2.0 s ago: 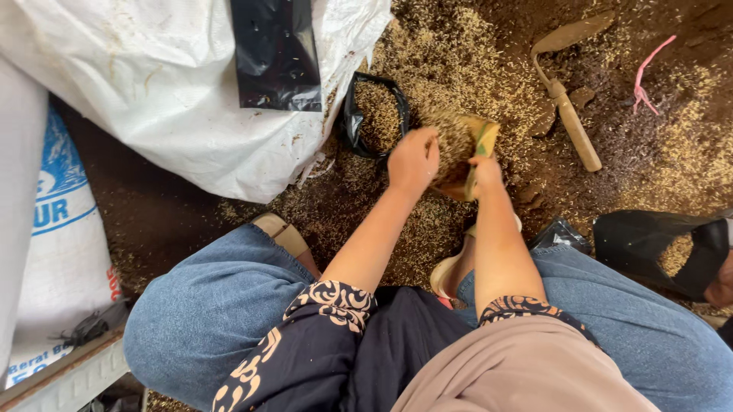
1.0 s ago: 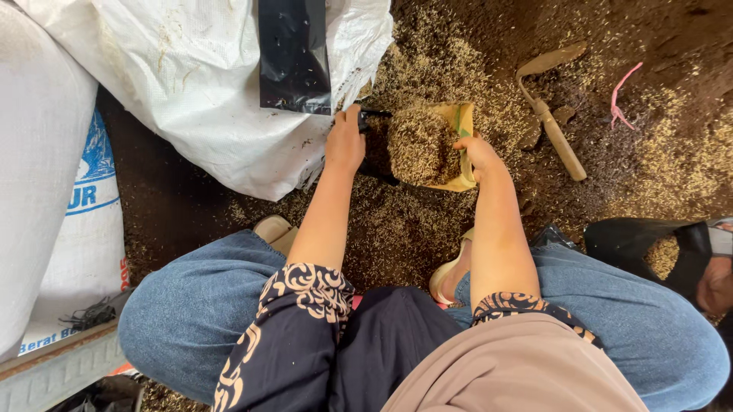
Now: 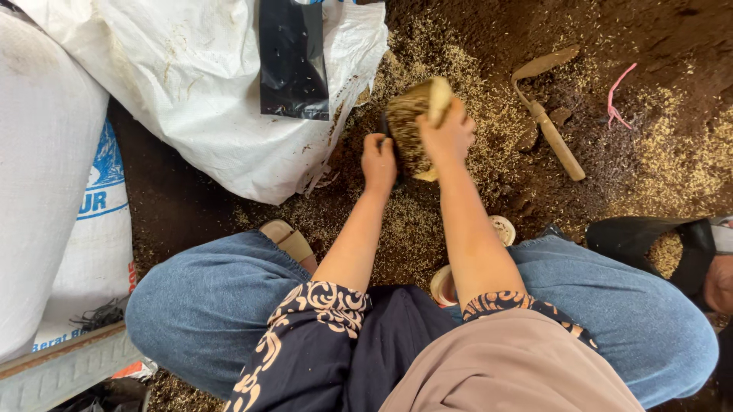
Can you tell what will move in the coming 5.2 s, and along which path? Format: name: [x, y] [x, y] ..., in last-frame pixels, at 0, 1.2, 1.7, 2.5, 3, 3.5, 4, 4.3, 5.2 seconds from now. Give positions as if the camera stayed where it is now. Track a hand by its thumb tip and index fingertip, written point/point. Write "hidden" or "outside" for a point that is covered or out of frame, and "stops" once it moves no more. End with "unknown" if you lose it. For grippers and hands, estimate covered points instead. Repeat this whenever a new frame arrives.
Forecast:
black plastic planting bag: [393, 149] [393, 170] [396, 168] [410, 172] [417, 173] [417, 173] [417, 173] [422, 179] [421, 161]
yellow plastic scoop: [421, 126] [492, 122] stops
left hand: [388, 139]/[385, 139] [352, 143]/[348, 148] [361, 148]/[354, 156] [396, 166]/[372, 175] [367, 173]/[346, 173] [399, 134]/[380, 138] [421, 90]/[408, 76] [412, 170]/[385, 157] [398, 142]/[403, 145]
right hand: [420, 124]/[452, 104] [431, 154]/[432, 156] [434, 153]/[433, 154] [437, 162]/[445, 151] [448, 139]/[455, 133] [415, 122]/[429, 119] [457, 93]/[434, 93] [470, 119]/[449, 118] [471, 158]/[459, 162]

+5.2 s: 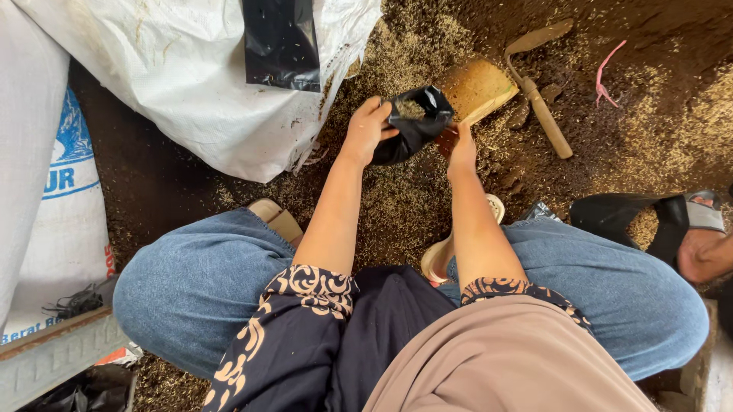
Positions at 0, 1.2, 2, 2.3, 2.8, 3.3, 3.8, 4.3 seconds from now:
black plastic planting bag: [410, 124] [415, 87] [405, 111] [410, 104] [407, 128] [429, 135] [429, 130] [423, 127]
left hand: [386, 103]/[391, 107] [385, 74]/[393, 74] [380, 119]/[374, 128] [378, 104]/[376, 114] [417, 149]/[415, 149] [393, 149]/[396, 130] [396, 143]/[394, 135] [392, 150]/[389, 147]
right hand: [460, 125]/[447, 129] [446, 77]/[447, 82] [418, 95]/[430, 96] [442, 131]/[442, 128] [406, 124]/[411, 135] [425, 117]/[425, 126] [426, 115]/[428, 118] [431, 109]/[433, 119]

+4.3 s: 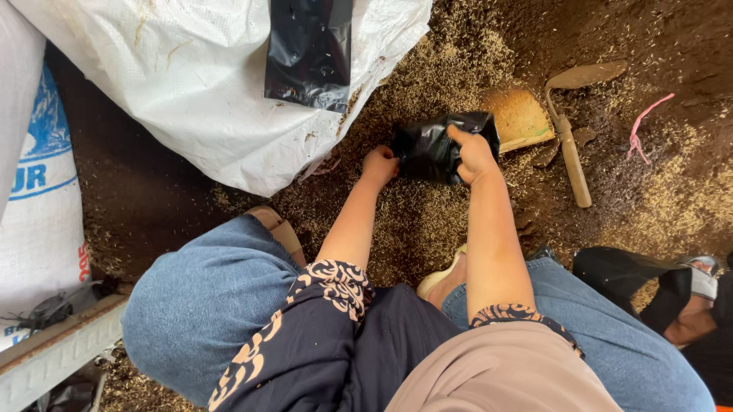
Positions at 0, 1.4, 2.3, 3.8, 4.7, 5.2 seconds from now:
black plastic planting bag: [439, 148] [437, 138] [431, 138] [431, 134] [432, 149] [438, 170]
left hand: [399, 162]/[395, 157] [417, 156]/[414, 153] [433, 156]/[429, 151] [394, 154]/[389, 152] [417, 133]/[413, 105] [446, 204]/[447, 204]
right hand: [451, 132]/[450, 140] [413, 147]/[415, 138] [423, 151]/[423, 139] [458, 126]/[477, 111] [453, 143]/[443, 137] [436, 195]/[437, 177]

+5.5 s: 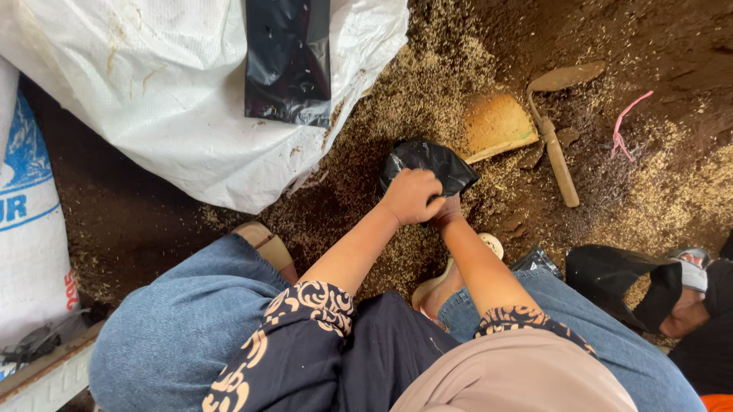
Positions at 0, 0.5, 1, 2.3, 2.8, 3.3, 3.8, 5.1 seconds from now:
black plastic planting bag: [428, 167] [422, 178] [419, 187] [425, 176] [416, 158] [411, 149] [413, 157] [424, 155]
yellow plastic scoop: [498, 126] [498, 126] [498, 126] [498, 126] [498, 126] [498, 126] [498, 126] [500, 111]
left hand: [437, 202]/[432, 198] [400, 149]/[399, 144] [394, 156]/[395, 152] [412, 142]/[397, 139] [431, 166]/[432, 162] [400, 147]/[396, 147] [394, 145]/[367, 135] [366, 116]/[352, 130]
right hand: [422, 195]/[421, 176] [437, 113]/[430, 112] [418, 146]/[420, 145] [445, 109]/[447, 110] [412, 187]/[406, 172] [393, 151]/[391, 147] [453, 141]/[460, 139] [489, 128]/[500, 137]

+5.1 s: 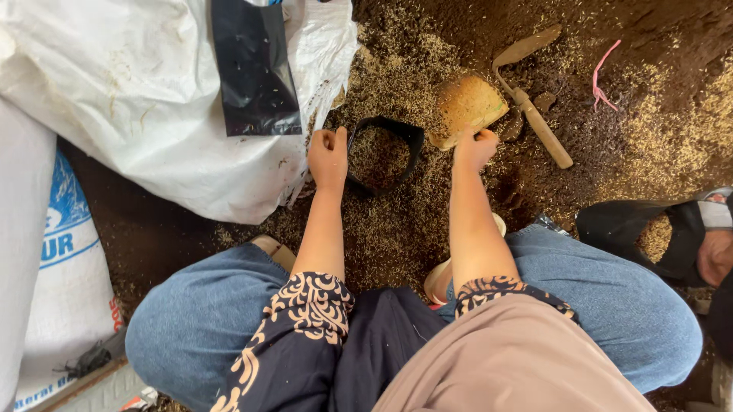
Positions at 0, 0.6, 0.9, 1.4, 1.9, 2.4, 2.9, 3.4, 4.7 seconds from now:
black plastic planting bag: [383, 156] [383, 156] [383, 156] [383, 156] [380, 157] [381, 154] [377, 157] [381, 161] [396, 151]
yellow plastic scoop: [470, 109] [490, 106] [451, 109] [452, 111] [460, 106] [404, 151] [407, 120] [450, 118] [450, 118]
left hand: [343, 130]/[335, 145] [395, 97]/[371, 90] [405, 91]/[379, 87] [435, 76]/[421, 67] [357, 136]/[337, 131] [362, 175]/[349, 166] [369, 172]/[358, 173] [352, 156]/[343, 156] [364, 153]/[360, 156]
right hand: [461, 125]/[477, 131] [489, 134]/[524, 94] [460, 125]/[480, 86] [460, 116]/[476, 105] [476, 111]/[480, 108] [416, 135]/[428, 140] [391, 124]/[437, 76] [405, 138]/[427, 123] [387, 178]/[372, 153]

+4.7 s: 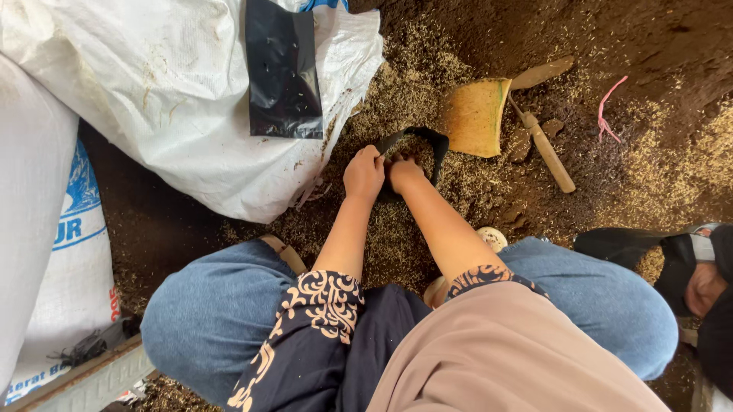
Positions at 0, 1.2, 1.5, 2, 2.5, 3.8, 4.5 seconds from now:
black plastic planting bag: [410, 158] [395, 141] [393, 145] [381, 144] [386, 172] [401, 145] [400, 142]
left hand: [379, 157]/[375, 160] [368, 147]/[374, 154] [359, 154]/[366, 158] [379, 227]/[383, 193] [368, 210]/[371, 209] [384, 157]/[387, 166] [378, 184]/[377, 181]
right hand: [397, 185]/[384, 159] [409, 163]/[405, 162] [404, 160]/[401, 159] [391, 142]/[393, 140] [391, 162]/[387, 170] [395, 166]/[393, 173] [405, 150]/[410, 153]

